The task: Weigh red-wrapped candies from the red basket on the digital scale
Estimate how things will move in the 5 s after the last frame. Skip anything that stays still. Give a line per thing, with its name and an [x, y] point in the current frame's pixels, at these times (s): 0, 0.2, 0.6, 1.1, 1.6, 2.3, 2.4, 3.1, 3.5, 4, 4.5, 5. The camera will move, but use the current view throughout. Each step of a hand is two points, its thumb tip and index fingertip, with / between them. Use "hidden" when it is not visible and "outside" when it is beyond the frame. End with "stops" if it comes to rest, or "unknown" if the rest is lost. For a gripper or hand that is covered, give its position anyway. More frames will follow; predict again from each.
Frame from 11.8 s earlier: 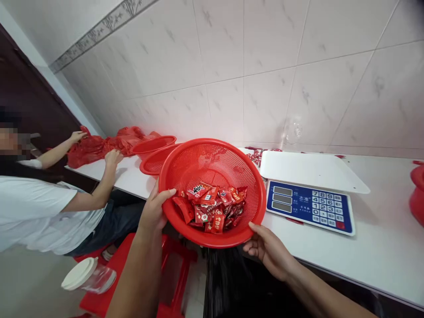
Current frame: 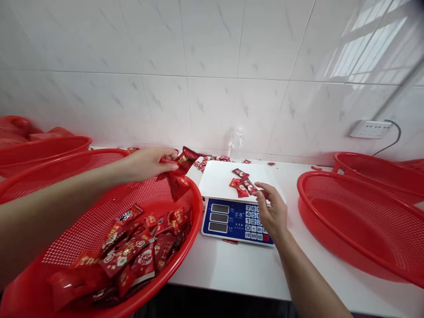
bright red candy packets: hidden [219, 168] [243, 176] [270, 205] [281, 189] [275, 190] [274, 190] [242, 220] [239, 221] [235, 225] [234, 228] [230, 223]
dark red wrapped candies: hidden hidden hidden hidden [247, 185] [235, 181] [238, 180] [249, 153] [318, 180] [338, 223] stops
dark red wrapped candies: hidden hidden hidden hidden [256, 177] [256, 177] [256, 177] [256, 177] [256, 178] [256, 179] [264, 167] [360, 194]
right hand: [259, 195]/[256, 184] [262, 195]/[258, 186] [261, 192]/[259, 182] [273, 187]/[269, 175] [290, 181]/[288, 175] [284, 181]/[282, 176] [284, 181]/[281, 176] [248, 212]/[242, 204] [243, 214]/[237, 207] [240, 220]/[233, 212] [238, 226]/[231, 216] [241, 227]/[232, 215]

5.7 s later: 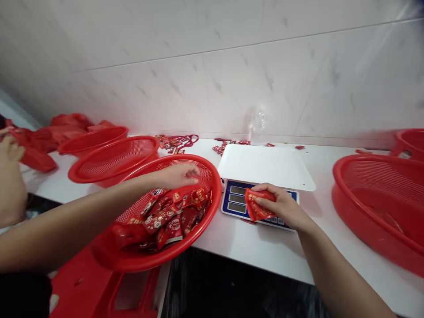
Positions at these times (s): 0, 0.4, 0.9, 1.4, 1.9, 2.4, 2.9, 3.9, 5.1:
bright red candy packets: [260, 204] [263, 166] [261, 168] stops
handful of red-wrapped candies: hidden [198, 200] [204, 196] [196, 149] [246, 167] [249, 164] stops
left hand: [200, 182]/[201, 177] [189, 217]/[195, 190] [197, 202]/[204, 196] [203, 160]/[205, 154] [258, 157]/[253, 150] [250, 168]/[250, 155] [285, 181]/[282, 178] [203, 215]/[208, 204] [212, 214]/[224, 183]
right hand: [257, 198]/[253, 191] [259, 166]/[262, 154] [261, 183]/[259, 169] [273, 187]/[268, 180] [281, 181]/[274, 175] [283, 180]/[277, 173] [293, 177]/[290, 170] [287, 183]/[283, 178] [263, 181]/[265, 166]

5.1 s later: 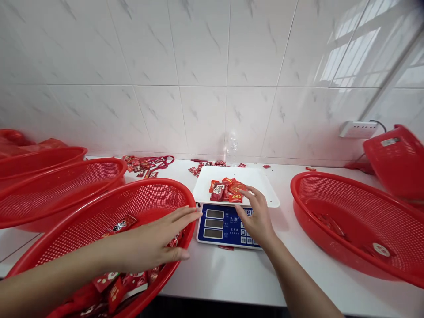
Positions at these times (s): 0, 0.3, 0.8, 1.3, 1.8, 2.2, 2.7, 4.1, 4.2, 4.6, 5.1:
red plastic basket of candies: [113, 243] [113, 243] [113, 243] [113, 243] [113, 243] [113, 243] [113, 243] [113, 243] [113, 243] [127, 257] [130, 245]
handful of red-wrapped candies: [225, 190] [219, 191] [229, 186] [231, 186] [231, 182] [228, 175] [211, 182] hidden hidden [45, 217] [45, 217]
left hand: [187, 251]/[201, 212] [197, 216]/[205, 191] [227, 203]/[226, 185] [240, 188]/[239, 181] [245, 181]/[240, 173] [239, 164]/[233, 162] [230, 173]/[225, 172] unknown
right hand: [239, 206]/[239, 191] [216, 199]/[222, 179] [226, 193]/[228, 177] [234, 172]/[236, 181] [237, 164]/[234, 169] [237, 155]/[228, 156] [225, 157]/[222, 153] [198, 197]/[200, 187] [181, 224]/[181, 210] [175, 280]/[162, 270] [141, 303]/[139, 292]

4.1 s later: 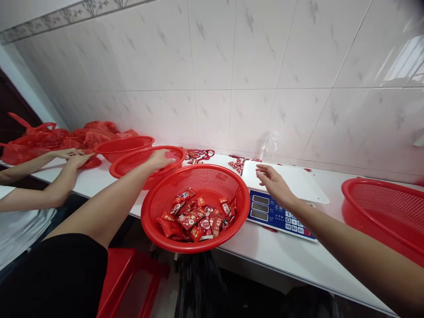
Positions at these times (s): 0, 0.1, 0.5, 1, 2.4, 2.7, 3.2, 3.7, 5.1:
red plastic basket of candies: [195, 208] [195, 208] [199, 208] [201, 201] [199, 185] stops
small red-wrapped candies: hidden hidden hidden hidden hidden hidden hidden [214, 196] [273, 168]
right hand: [258, 172]/[255, 167] [246, 187]/[242, 181] [239, 226]/[228, 218] [219, 232]/[215, 227] [278, 176]/[275, 169] [273, 182]/[269, 174] [257, 204]/[249, 198] [274, 195]/[268, 189] [303, 182]/[299, 175]

